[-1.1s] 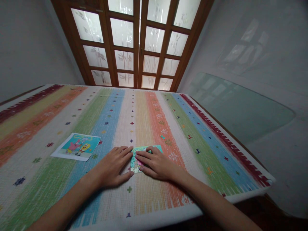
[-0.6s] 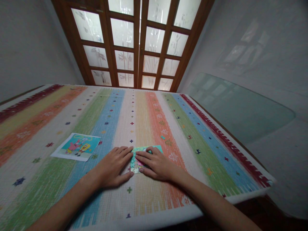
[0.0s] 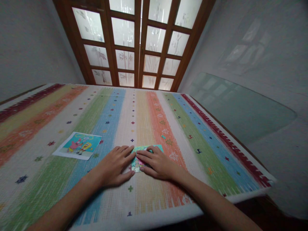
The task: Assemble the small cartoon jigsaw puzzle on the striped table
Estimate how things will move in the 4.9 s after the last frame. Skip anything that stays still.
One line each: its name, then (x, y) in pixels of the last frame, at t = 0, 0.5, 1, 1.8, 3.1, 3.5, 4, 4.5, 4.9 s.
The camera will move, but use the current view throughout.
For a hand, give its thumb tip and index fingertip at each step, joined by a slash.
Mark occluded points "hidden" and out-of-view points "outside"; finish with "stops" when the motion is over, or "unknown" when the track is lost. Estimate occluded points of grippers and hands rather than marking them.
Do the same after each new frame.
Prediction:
small turquoise jigsaw piece: (164, 137) (164, 137) (164, 137) (163, 137) (162, 140) (150, 156) (149, 158) stops
left hand: (133, 170)/(137, 156) (135, 171)/(137, 157) (138, 165)/(140, 160) (137, 172)/(141, 161) (131, 154)/(132, 157) (129, 155)/(135, 149) (132, 158)/(135, 158) stops
right hand: (141, 170)/(135, 158) (139, 171)/(135, 157) (141, 168)/(137, 160) (165, 140)/(164, 142) (163, 141)/(163, 142) (150, 156)/(149, 157) (148, 160)/(149, 161) (148, 160)/(147, 161) (148, 162)/(145, 161)

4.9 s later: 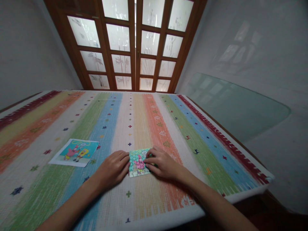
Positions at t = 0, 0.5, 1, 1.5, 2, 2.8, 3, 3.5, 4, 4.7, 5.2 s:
left hand: (130, 163)/(134, 162) (131, 163)/(133, 161) (131, 164)/(133, 162) (131, 163)/(133, 163) (130, 164)/(133, 162) (129, 172)/(131, 179) (129, 173)/(133, 177) (130, 173)/(134, 176) (130, 173)/(132, 178) (130, 175)/(136, 177) (133, 178)/(140, 166)
right hand: (146, 165)/(143, 164) (144, 165)/(145, 165) (147, 167)/(143, 168) (145, 173)/(139, 176) (143, 176)/(137, 177) (141, 178)/(138, 176) (141, 178)/(137, 175) (141, 178)/(137, 175) (141, 178)/(139, 176) (139, 179)/(135, 175) (156, 171)/(148, 150)

